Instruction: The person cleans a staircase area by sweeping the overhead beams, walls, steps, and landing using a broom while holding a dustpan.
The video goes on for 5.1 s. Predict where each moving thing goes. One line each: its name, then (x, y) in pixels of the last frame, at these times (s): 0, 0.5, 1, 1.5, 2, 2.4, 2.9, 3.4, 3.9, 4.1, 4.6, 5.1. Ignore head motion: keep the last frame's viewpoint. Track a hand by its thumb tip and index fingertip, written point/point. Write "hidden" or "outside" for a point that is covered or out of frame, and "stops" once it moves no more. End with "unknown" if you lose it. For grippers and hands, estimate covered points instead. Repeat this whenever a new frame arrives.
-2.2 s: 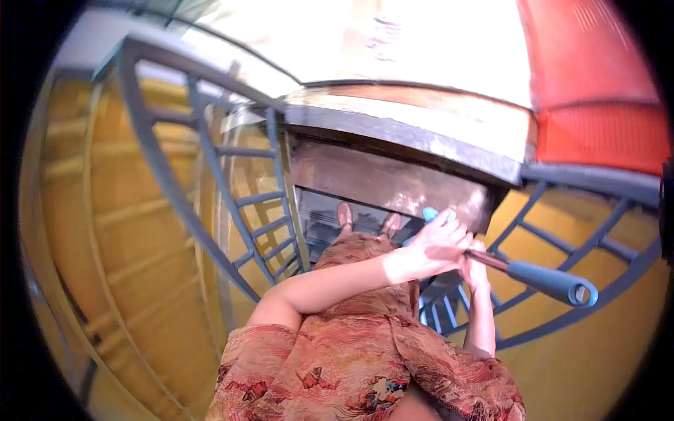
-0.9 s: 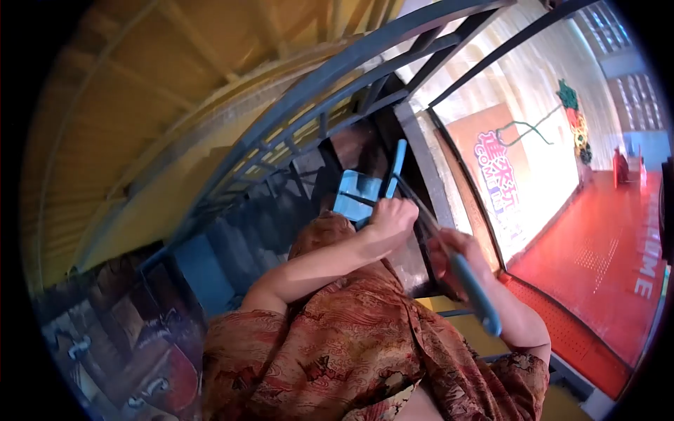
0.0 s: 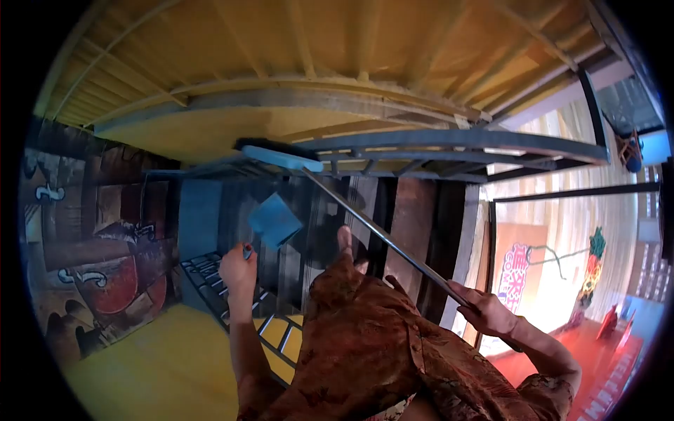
blue broom with metal handle: (379, 233) (297, 127) (263, 93) (396, 98) (382, 83) (407, 91) (443, 88) (450, 103) (451, 107) (454, 102) (437, 99) (442, 97)
blue long-handled dustpan: (274, 222) (257, 240) (275, 219) (280, 220) (291, 209) (309, 199) (310, 201) (294, 181) (305, 188) (307, 190) (318, 176) (331, 165)
left hand: (253, 253)/(245, 247) (231, 264)/(224, 261) (250, 278)/(246, 279) (262, 257)/(257, 255) (267, 252)/(263, 249) (276, 248)/(272, 245) (238, 264)/(236, 265) (219, 255)/(218, 257) (245, 248)/(245, 248) (258, 243)/(256, 243) (282, 233)/(279, 232) (295, 222)/(295, 220)
right hand: (463, 309)/(456, 281) (397, 165)/(368, 139) (299, 93)/(282, 90) (463, 110)/(441, 102) (452, 102)/(431, 88) (462, 104)/(445, 95) (512, 112)/(494, 98) (516, 124)/(501, 114) (521, 127)/(505, 116) (527, 132)/(509, 119) (505, 116)/(488, 106) (516, 117)/(496, 103)

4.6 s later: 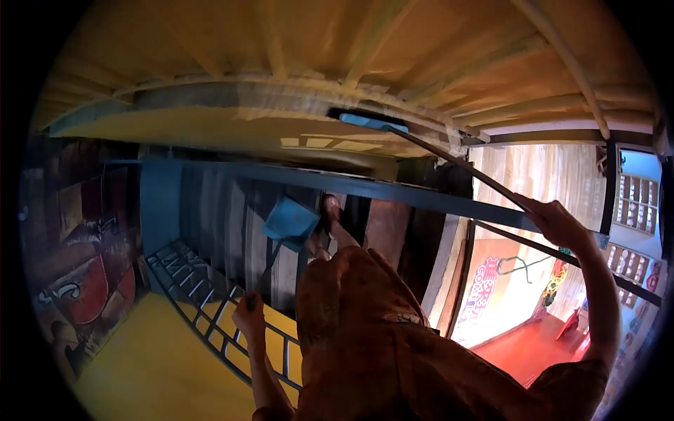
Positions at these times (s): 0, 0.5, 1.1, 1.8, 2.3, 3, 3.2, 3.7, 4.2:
blue broom with metal handle: (455, 161) (457, 149) (459, 148) (471, 149) (499, 171) (469, 174) (463, 176) (470, 173) (485, 169)
blue long-handled dustpan: (291, 223) (305, 205) (310, 209) (292, 207) (316, 209) (306, 210) (305, 211) (311, 213) (312, 216)
left hand: (257, 297)/(253, 295) (270, 285)/(269, 282) (249, 293)/(247, 293) (246, 310)/(247, 310) (263, 298)/(263, 296) (265, 298)/(264, 297) (260, 304)/(260, 303) (263, 304)/(263, 303) (264, 300)/(264, 299)
right hand: (532, 213)/(517, 195) (540, 207)/(524, 182) (539, 198)/(523, 181) (548, 193)/(533, 174) (563, 204)/(548, 188) (511, 187)/(499, 179) (514, 189)/(502, 182) (514, 185)/(504, 179) (532, 185)/(521, 178)

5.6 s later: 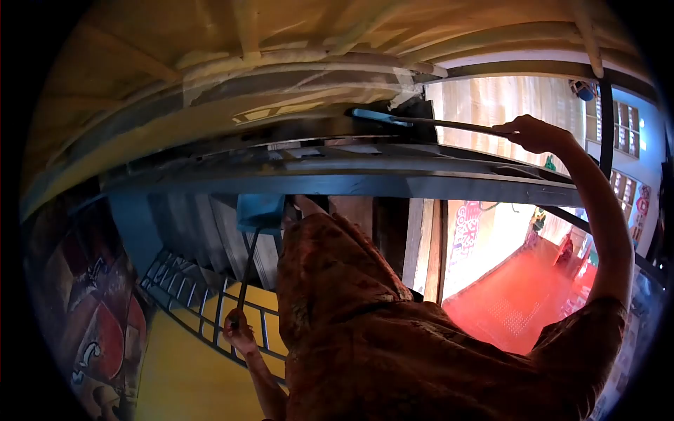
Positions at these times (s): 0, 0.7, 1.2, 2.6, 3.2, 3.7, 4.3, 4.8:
blue broom with metal handle: (448, 124) (437, 122) (419, 131) (432, 123) (434, 127) (439, 129) (437, 123) (443, 125)
left hand: (238, 311)/(239, 311) (241, 312)/(242, 311) (243, 312)/(246, 311) (248, 308)/(249, 307) (247, 308)/(248, 307) (249, 309)/(250, 308) (250, 304)/(252, 303) (250, 296)/(250, 296)
right hand: (507, 136)/(495, 129) (499, 131)/(487, 126) (468, 139)/(453, 133) (491, 132)/(477, 124) (489, 139)/(475, 131) (496, 137)/(482, 131) (493, 138)/(477, 129) (500, 135)/(487, 129)

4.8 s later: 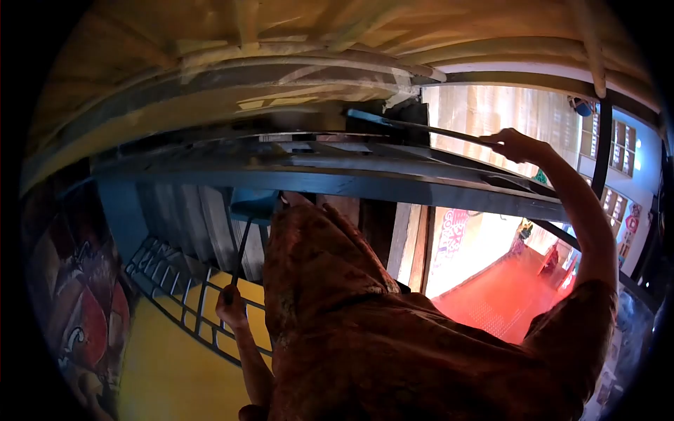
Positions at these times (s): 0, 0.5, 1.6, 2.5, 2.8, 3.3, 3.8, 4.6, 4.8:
blue broom with metal handle: (437, 131) (438, 130) (436, 125) (420, 131) (431, 130) (429, 133) (419, 126) (436, 129) (411, 120)
right hand: (494, 145)/(481, 138) (498, 144)/(484, 135) (502, 149)/(484, 135) (480, 149)/(466, 141) (486, 144)/(473, 137) (496, 152)/(481, 143) (493, 150)/(477, 139) (501, 145)/(486, 135) (468, 137)/(451, 127)

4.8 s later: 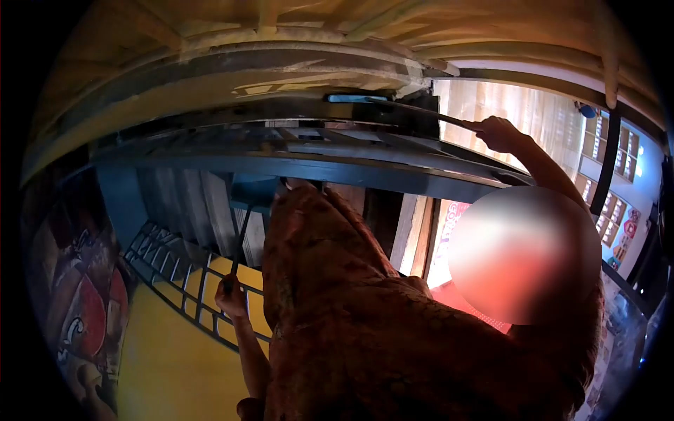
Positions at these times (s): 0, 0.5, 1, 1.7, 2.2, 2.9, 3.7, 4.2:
blue broom with metal handle: (427, 113) (440, 120) (428, 124) (436, 112) (436, 120) (421, 109) (458, 132) (459, 131)
left hand: (233, 278)/(233, 277) (233, 275)/(235, 275) (232, 270)/(233, 269) (231, 269)/(231, 268) (235, 262)/(233, 261) stops
right hand: (482, 133)/(466, 123) (498, 143)/(483, 130) (491, 145)/(476, 135) (498, 139)/(484, 127) (488, 142)/(473, 130) (479, 132)/(463, 120) (522, 160)/(504, 143) (518, 160)/(506, 146)

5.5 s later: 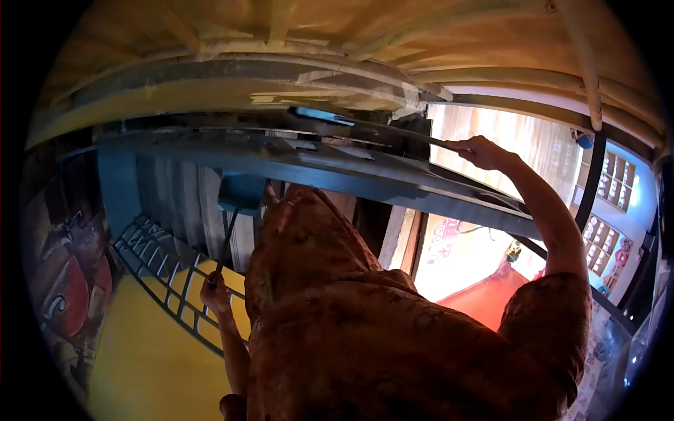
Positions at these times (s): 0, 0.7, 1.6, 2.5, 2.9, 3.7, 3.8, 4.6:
blue broom with metal handle: (402, 132) (408, 129) (430, 146) (420, 140) (429, 145) (437, 149) (425, 147) (436, 143)
left hand: (218, 275)/(219, 274) (227, 267)/(226, 266) (223, 265)/(223, 266) (226, 268)/(227, 266) (224, 266)/(229, 262) (224, 259)/(223, 258) stops
right hand: (461, 153)/(446, 143) (467, 157)/(453, 145) (494, 176)/(481, 162) (478, 163)/(465, 152) (481, 165)/(468, 154) (490, 172)/(478, 163) (480, 169)/(468, 161) (493, 166)/(481, 154)

